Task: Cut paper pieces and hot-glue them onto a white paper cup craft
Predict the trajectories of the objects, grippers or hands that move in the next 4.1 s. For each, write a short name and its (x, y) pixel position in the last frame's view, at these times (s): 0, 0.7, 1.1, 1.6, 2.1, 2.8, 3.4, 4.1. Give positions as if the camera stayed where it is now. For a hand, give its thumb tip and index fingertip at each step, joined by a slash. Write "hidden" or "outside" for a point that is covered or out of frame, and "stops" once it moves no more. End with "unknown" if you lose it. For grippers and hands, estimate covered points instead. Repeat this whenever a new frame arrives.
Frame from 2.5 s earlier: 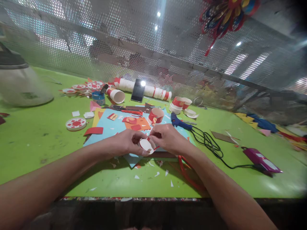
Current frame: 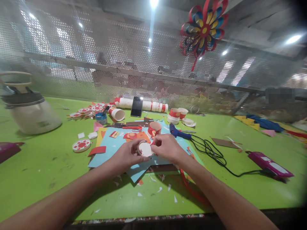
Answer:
white paper cup base with red tabs: (145, 149) (145, 151) (147, 155) (149, 162) (148, 150) (145, 147) stops
blue hot glue gun: (176, 132) (176, 132) (176, 132) (176, 132) (176, 132) (176, 132) (176, 129) (190, 116)
left hand: (150, 159)/(148, 146) (150, 164)/(152, 147) (150, 167)/(154, 155) (149, 176)/(155, 164) (151, 160)/(151, 147) (148, 156)/(149, 144) (148, 157)/(148, 144) (148, 157)/(148, 147)
right hand: (155, 147)/(154, 150) (149, 149)/(150, 152) (154, 137)/(153, 140) (151, 153)/(152, 155) (154, 143)/(156, 147) (177, 125)/(178, 128) (182, 135)/(179, 129) (187, 120)/(185, 124)

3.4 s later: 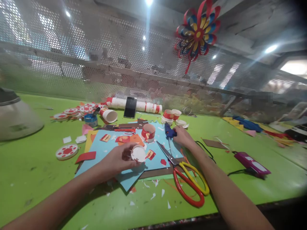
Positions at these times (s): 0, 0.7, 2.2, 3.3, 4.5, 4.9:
blue hot glue gun: (170, 132) (183, 119) (160, 142) (157, 146) stops
left hand: (142, 164)/(142, 149) (142, 164)/(142, 152) (142, 162)/(141, 155) (141, 164)/(138, 154) stops
right hand: (175, 137)/(173, 132) (180, 124)/(178, 127) (161, 150)/(169, 155) (159, 153)/(169, 157) stops

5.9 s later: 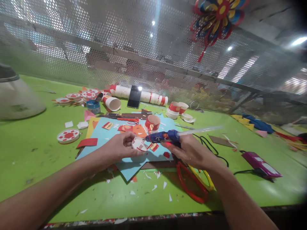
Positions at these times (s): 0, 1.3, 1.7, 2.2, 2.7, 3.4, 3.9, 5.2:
blue hot glue gun: (164, 137) (183, 127) (183, 128) stops
left hand: (145, 153)/(140, 144) (144, 157)/(141, 144) (145, 157)/(140, 143) (144, 158)/(141, 142) (145, 157)/(141, 143) (145, 157)/(140, 144) (145, 157)/(141, 145) (146, 160)/(142, 147)
right hand: (164, 145)/(174, 152) (184, 133)/(183, 129) (169, 127)/(167, 128) (146, 146)/(150, 149) (153, 146)/(155, 146) (154, 139)/(148, 138) (154, 142)/(151, 140) (148, 142)/(148, 145)

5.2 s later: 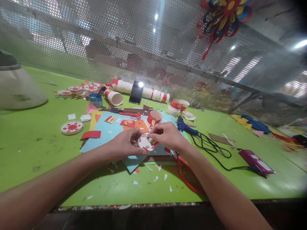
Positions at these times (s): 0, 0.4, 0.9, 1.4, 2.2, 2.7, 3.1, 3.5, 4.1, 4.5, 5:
left hand: (149, 153)/(145, 141) (149, 152)/(144, 142) (149, 153)/(144, 142) (149, 153)/(145, 141) (148, 153)/(144, 141) (149, 154)/(144, 143) (148, 154)/(144, 142) (149, 153)/(145, 141) (149, 154)/(146, 141) (150, 152)/(146, 142) (149, 144)/(150, 140)
right hand: (150, 136)/(151, 139) (152, 136)/(150, 139) (152, 136)/(150, 139) (152, 136)/(150, 140) (152, 136)/(149, 134) (151, 139)/(150, 142) (151, 139)/(150, 142) (153, 135)/(152, 140) (152, 139)/(152, 143) (155, 137)/(153, 140) (161, 126)/(161, 131)

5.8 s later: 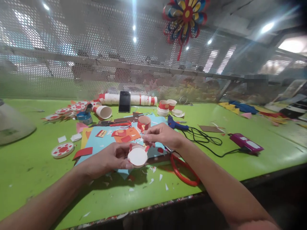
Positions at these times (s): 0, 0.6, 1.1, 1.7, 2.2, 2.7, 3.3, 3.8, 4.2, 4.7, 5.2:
white paper cup base with red tabs: (138, 157) (135, 162) (131, 139) (126, 146) (128, 151) (128, 152) (129, 156) (128, 156) (126, 156) (126, 140) (125, 145)
left hand: (135, 168)/(144, 152) (129, 177)/(146, 152) (132, 145)/(137, 133) (130, 137)/(130, 137) (132, 142)/(131, 142) (132, 143)/(131, 144) (134, 146)/(129, 139) (134, 145)/(130, 138) (132, 147)/(130, 138) (126, 138)/(125, 130) (125, 135)/(126, 135)
right hand: (142, 138)/(147, 144) (142, 150)/(134, 143) (138, 138)/(137, 133) (130, 146)/(133, 143) (131, 142)/(132, 145) (130, 141)/(133, 144) (132, 146)/(136, 146) (135, 137)/(137, 144) (130, 153)/(136, 159) (131, 140)/(135, 147) (126, 150)/(132, 157)

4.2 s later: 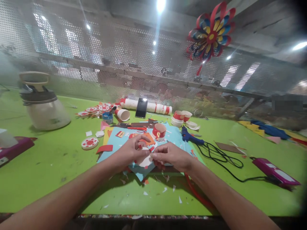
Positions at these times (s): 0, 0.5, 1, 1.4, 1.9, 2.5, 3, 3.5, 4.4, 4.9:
white paper cup base with red tabs: (146, 158) (147, 143) (146, 148) (147, 154) (148, 158) (149, 160) (149, 160) (148, 164) (150, 152) (150, 152)
left hand: (153, 151)/(150, 143) (148, 142)/(146, 134) (147, 138)/(146, 139) (153, 144)/(150, 146) (154, 148)/(152, 152) (154, 150)/(152, 152) (156, 151)/(150, 149) (158, 155)/(155, 144) (155, 152)/(153, 145) (151, 151)/(151, 151)
right hand: (151, 156)/(154, 164) (152, 145)/(154, 151) (147, 152)/(150, 160) (157, 140)/(160, 147) (152, 147)/(154, 151) (152, 148)/(156, 151) (154, 150)/(155, 151) (151, 149)/(152, 152) (155, 145)/(157, 146) (155, 148)/(154, 147)

